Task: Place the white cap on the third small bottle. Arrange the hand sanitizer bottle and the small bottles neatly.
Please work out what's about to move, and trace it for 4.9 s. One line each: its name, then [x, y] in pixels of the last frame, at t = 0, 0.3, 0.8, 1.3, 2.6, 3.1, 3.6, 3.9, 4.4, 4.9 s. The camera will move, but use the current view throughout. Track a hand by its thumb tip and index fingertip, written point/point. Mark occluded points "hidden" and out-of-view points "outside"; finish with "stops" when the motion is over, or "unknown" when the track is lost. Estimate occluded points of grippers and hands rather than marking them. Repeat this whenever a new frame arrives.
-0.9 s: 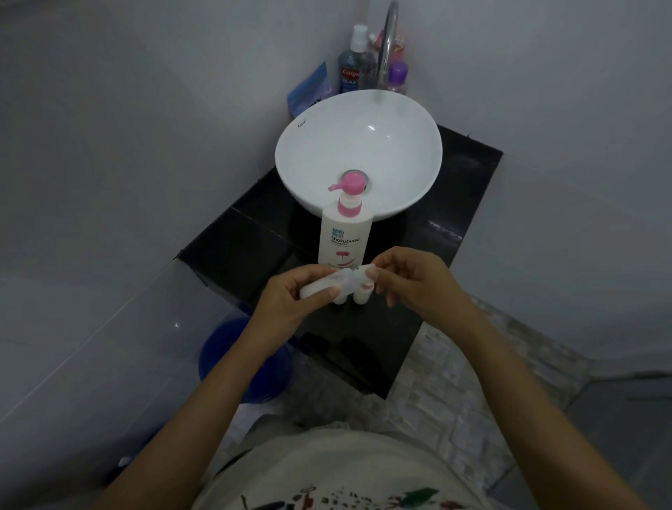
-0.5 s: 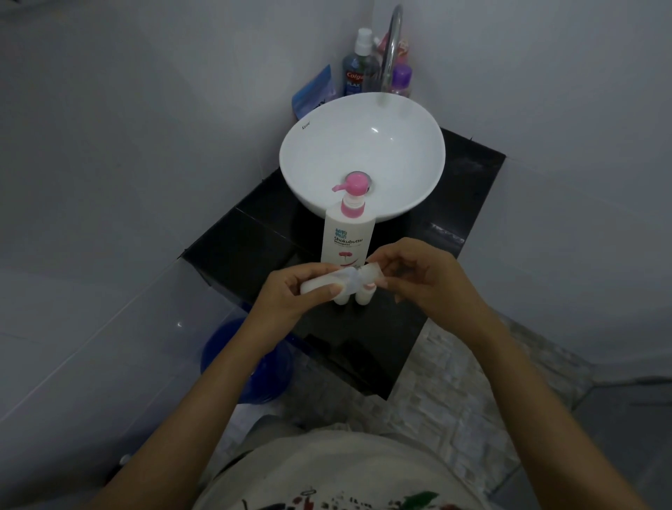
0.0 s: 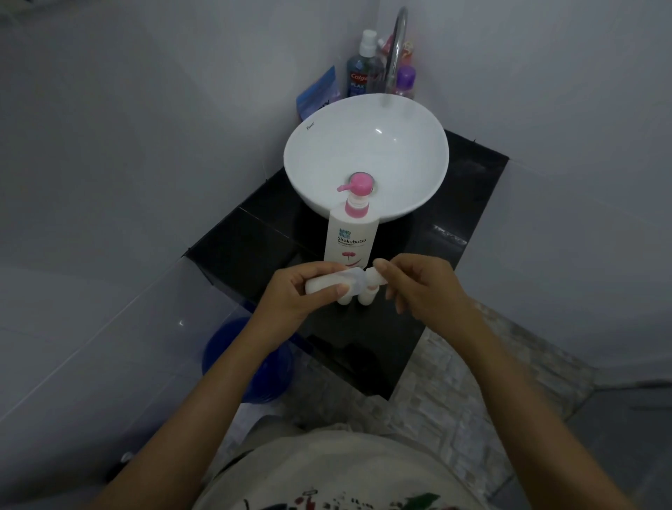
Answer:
white pump bottle with pink pump: [352, 239] [352, 239] [352, 239] [352, 239] [352, 239] [352, 233] [303, 219] [236, 206] [213, 201] [205, 198]
small white bottle: [335, 283] [336, 282] [334, 280] [332, 283] [323, 290] stops
small white cap: [374, 277] [372, 278] [372, 276] [367, 276] [324, 279] stops
left hand: [341, 287]/[347, 265] [342, 286]/[347, 263] [340, 284]/[346, 263] [342, 288]/[344, 267] [293, 296]/[299, 263] [337, 255]/[333, 233] [293, 243]/[285, 227] [235, 232]/[222, 224] [216, 222]/[203, 220] [205, 223]/[188, 215]
right hand: [377, 261]/[376, 280] [373, 267]/[372, 275] [371, 268]/[369, 263] [368, 268]/[363, 270] [397, 267]/[403, 259] [362, 256]/[363, 239] [321, 240]/[320, 227] [263, 220]/[255, 209] [239, 211]/[227, 199] [232, 208]/[222, 196]

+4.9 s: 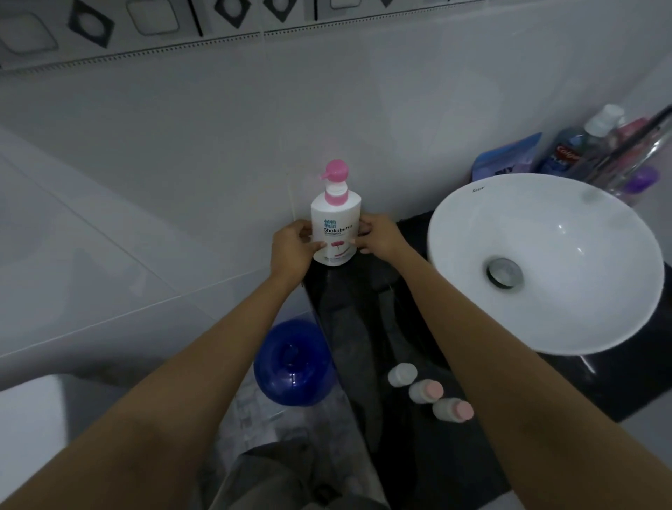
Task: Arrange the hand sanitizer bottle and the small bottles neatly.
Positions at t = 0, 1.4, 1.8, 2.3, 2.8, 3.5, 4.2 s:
small white bottle: [400, 375] [362, 328] [330, 278] stops
small white cap: [407, 371] [362, 317] [331, 268] stops
small bottle with pink cap: [425, 391] [404, 338] [353, 270] [346, 266] stops
small bottle with pink cap: [453, 410] [453, 410] [453, 410] [453, 410] [453, 410] [452, 411] [383, 280]
left hand: [324, 246]/[314, 231] [363, 337]/[362, 319] [336, 287]/[329, 278] [333, 283]/[326, 273] [321, 294]/[315, 282] [363, 364]/[357, 344] [357, 369]/[358, 345]
right hand: [355, 243]/[352, 225] [399, 346]/[410, 335] [352, 270]/[360, 272] [345, 269]/[349, 264] [358, 277]/[366, 262] [441, 417]/[458, 397] [376, 287]/[383, 281]

